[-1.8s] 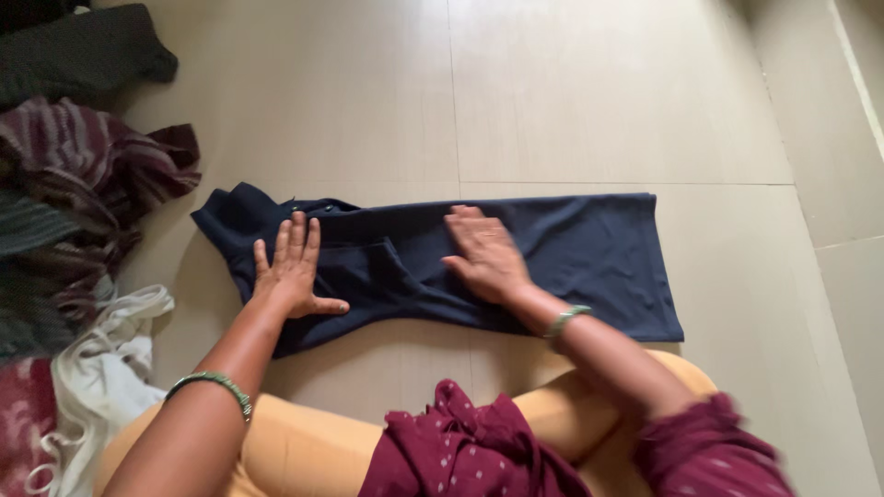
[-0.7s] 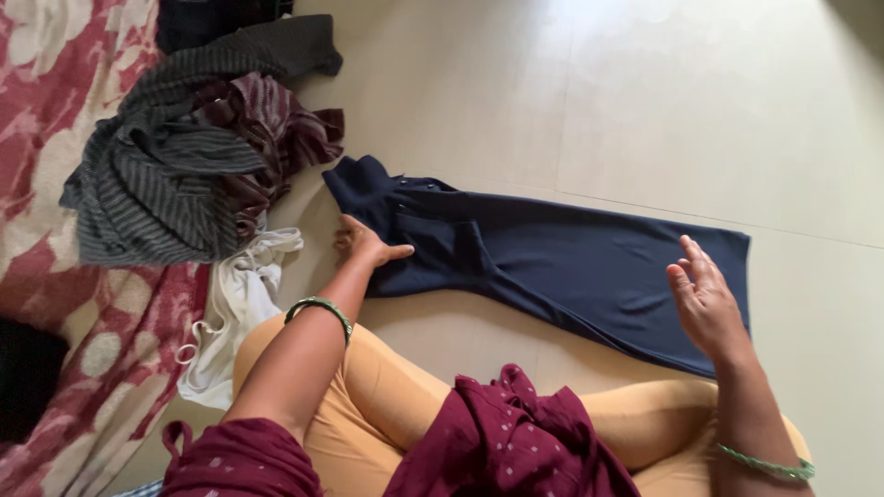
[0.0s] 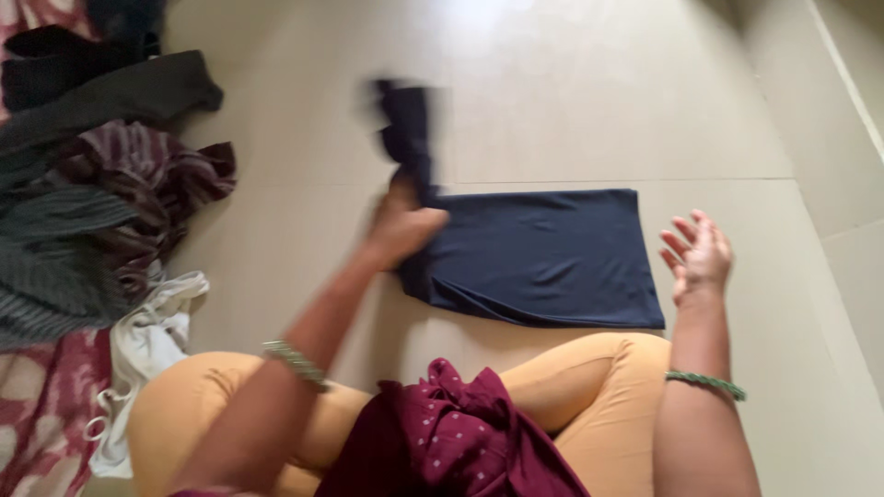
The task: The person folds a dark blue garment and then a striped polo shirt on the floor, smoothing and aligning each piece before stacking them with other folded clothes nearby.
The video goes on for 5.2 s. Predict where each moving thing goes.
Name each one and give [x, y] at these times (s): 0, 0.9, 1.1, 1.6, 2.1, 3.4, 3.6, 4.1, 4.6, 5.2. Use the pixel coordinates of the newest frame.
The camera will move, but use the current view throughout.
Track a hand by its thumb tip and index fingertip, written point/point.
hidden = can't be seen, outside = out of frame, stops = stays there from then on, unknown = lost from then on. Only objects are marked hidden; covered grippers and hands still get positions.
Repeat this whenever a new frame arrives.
dark blue polo shirt: [504, 248] [528, 265] [532, 264] [535, 247] [529, 253] [530, 255] [527, 251] [536, 254] [525, 258] [520, 254]
left hand: [438, 216]/[426, 193] [476, 219]/[468, 212] [469, 215]/[460, 213] [538, 270]/[539, 249] [545, 254]/[552, 241] [461, 280]/[478, 296] [452, 257]/[460, 265] [498, 247]/[478, 209] [411, 211]/[400, 183] [453, 209]/[419, 218]
right hand: [707, 222]/[695, 215] [603, 235]/[609, 239] [616, 227]/[617, 229] [579, 265]/[583, 255] [588, 244]/[578, 229] [602, 232]/[615, 241] [599, 225]/[624, 210] [538, 233]/[550, 199] [524, 239]/[543, 199] [519, 245]/[533, 205]

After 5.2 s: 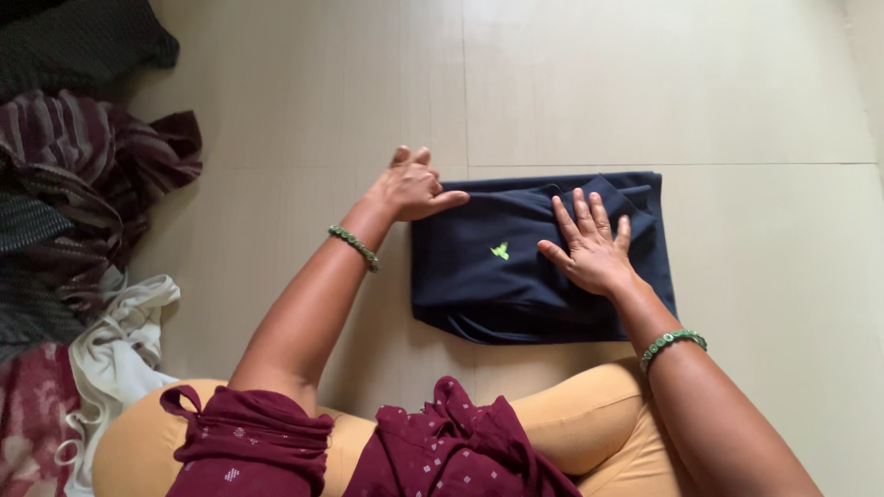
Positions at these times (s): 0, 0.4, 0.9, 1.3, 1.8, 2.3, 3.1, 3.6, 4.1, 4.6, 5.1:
dark blue polo shirt: [539, 258] [515, 258] [489, 260] [477, 266] [492, 263] [503, 261] [506, 272] [503, 258] [473, 281] [475, 281] [466, 279]
left hand: [460, 203]/[420, 210] [420, 235]/[376, 220] [392, 226]/[391, 209] [422, 231]/[423, 199] [561, 266]/[525, 210] [525, 261]/[514, 220] [477, 263]/[434, 238] [477, 302]/[447, 294] [438, 274]/[422, 238] [449, 275]/[409, 240] [433, 275]/[411, 241]
right hand: [538, 247]/[557, 197] [541, 272]/[560, 196] [494, 283]/[503, 220] [510, 305]/[508, 230] [561, 235]/[554, 211] [558, 231]/[574, 205] [490, 243]/[490, 206] [448, 272]/[469, 238] [435, 282]/[429, 247] [490, 240]/[521, 191] [504, 255]/[499, 248]

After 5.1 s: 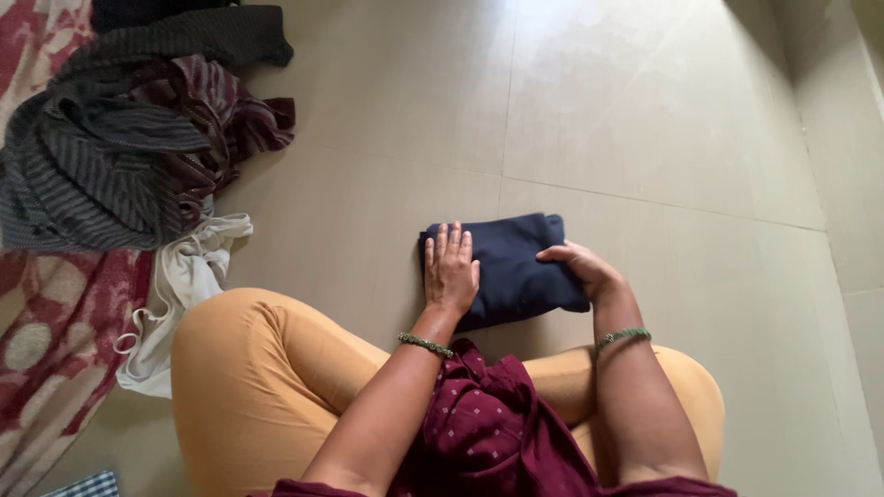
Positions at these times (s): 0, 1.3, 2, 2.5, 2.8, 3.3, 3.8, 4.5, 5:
dark blue polo shirt: [504, 269] [506, 268] [506, 273] [501, 267] [495, 267] [502, 273] [527, 259] outside hidden
left hand: [477, 260]/[465, 229] [475, 253]/[474, 244] [497, 264]/[481, 238] [497, 270]/[485, 239] [486, 268]/[474, 234] [465, 266]/[434, 268] [472, 270]/[484, 266] outside unknown
right hand: [542, 253]/[536, 251] [490, 288]/[484, 258] [497, 264]/[506, 233] [516, 264]/[535, 235] [509, 268]/[532, 235] [533, 275]/[549, 273] [553, 222]/[536, 222] outside outside

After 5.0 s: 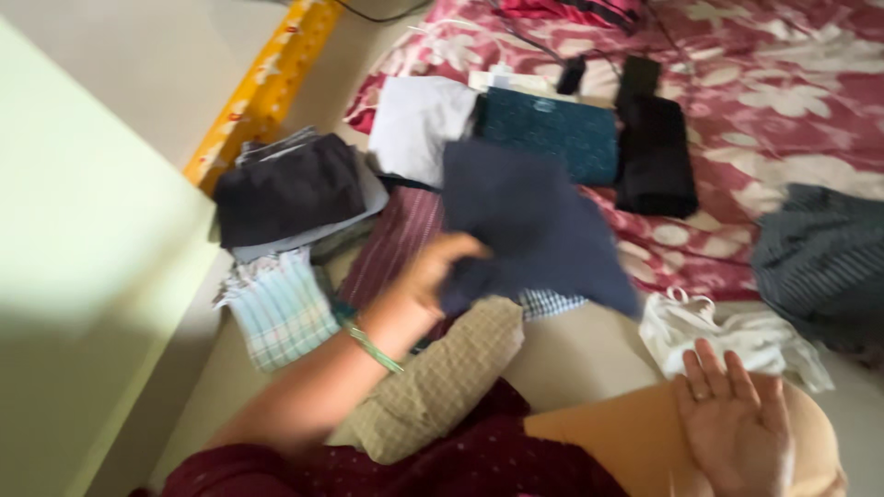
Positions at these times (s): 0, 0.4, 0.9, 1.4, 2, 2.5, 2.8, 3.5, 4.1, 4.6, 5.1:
dark blue polo shirt: [532, 232] [284, 135] [282, 160] [302, 119] [300, 163] [289, 175] [293, 194] hidden hidden hidden hidden
grey striped polo shirt: [829, 262] [829, 262] [829, 262] [829, 262] [829, 262] [829, 262] [829, 262] [829, 262] outside outside outside
maroon striped garment: outside outside outside outside outside outside outside outside outside outside [817, 384]
left hand: [466, 269]/[491, 244] [240, 153]/[245, 151] [322, 192]/[310, 143] [313, 163]/[299, 123] [292, 194]/[314, 164] [367, 160]/[345, 130] [406, 166]/[385, 136] outside outside [843, 361]/outside outside
right hand: [775, 381]/[726, 355] [630, 294]/[597, 275] [597, 305]/[579, 298] [588, 312]/[572, 303] [580, 317]/[569, 304] [588, 318]/[576, 307] [602, 320]/[585, 308] outside outside outside unknown

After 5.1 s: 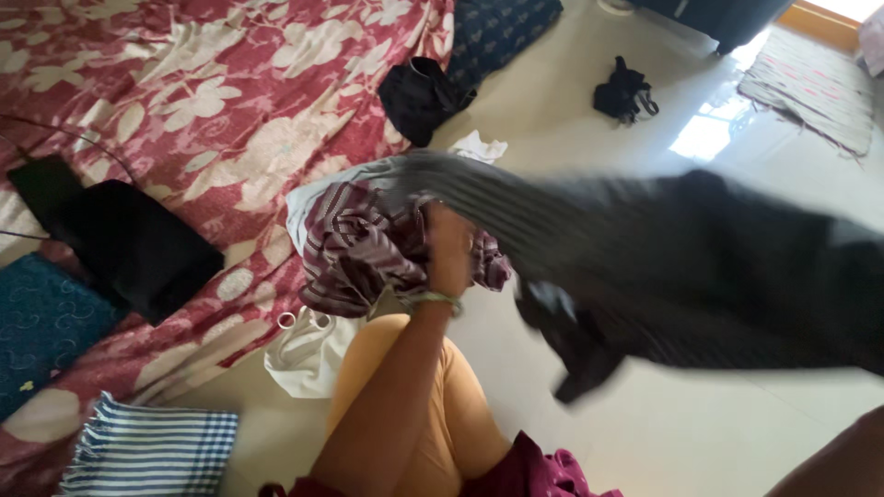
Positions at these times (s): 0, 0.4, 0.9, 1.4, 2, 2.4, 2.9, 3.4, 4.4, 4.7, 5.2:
grey striped polo shirt: [663, 276] [675, 397] [670, 408] [664, 408] [614, 424] [650, 396] [627, 387] [623, 386] [640, 390] [627, 394] [599, 406]
maroon striped garment: [387, 248] [389, 234] [353, 224] [373, 225] stops
left hand: [452, 232]/[448, 234] [455, 252]/[464, 221] [400, 255]/[394, 231] [570, 379]/[580, 333] [518, 436]/[582, 400] [545, 329]/[552, 324] [562, 359]/[560, 354] [555, 399]/[558, 388] [579, 348]/[585, 316] [542, 388]/[574, 340] [535, 359]/[574, 339]
right hand: [731, 310]/[771, 294] [643, 391]/[659, 358] [634, 461]/[648, 418] [659, 433]/[646, 393] [635, 462]/[598, 414] [768, 422]/[758, 417] [670, 467]/[729, 422] [676, 421]/[670, 393] [681, 411]/[691, 390] [651, 434]/[678, 393] [621, 428]/[614, 411]

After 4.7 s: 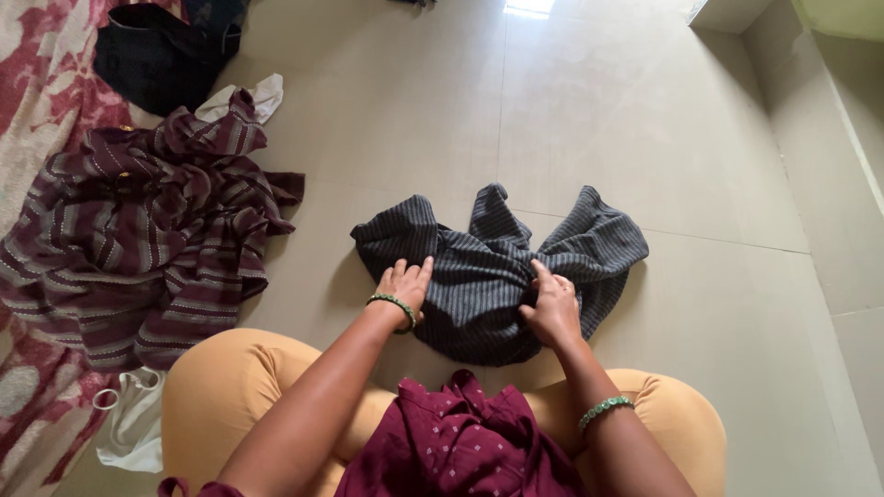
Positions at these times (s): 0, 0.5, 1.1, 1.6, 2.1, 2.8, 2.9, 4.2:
grey striped polo shirt: [490, 287] [469, 311] [473, 292] [500, 272] [466, 284] [459, 265] [453, 264] [409, 265]
left hand: [419, 315]/[431, 256] [400, 293]/[430, 255] [361, 219]/[359, 199] [281, 188]/[299, 187] [419, 264]/[414, 202] [443, 303]/[447, 273] [455, 327]/[457, 298] [422, 284]/[417, 247]
right hand: [523, 310]/[533, 263] [493, 321]/[484, 308] [583, 289]/[564, 262] [790, 292]/[840, 220] [650, 278]/[655, 252] [536, 319]/[556, 314] [522, 313]/[536, 314] [527, 272]/[526, 268]

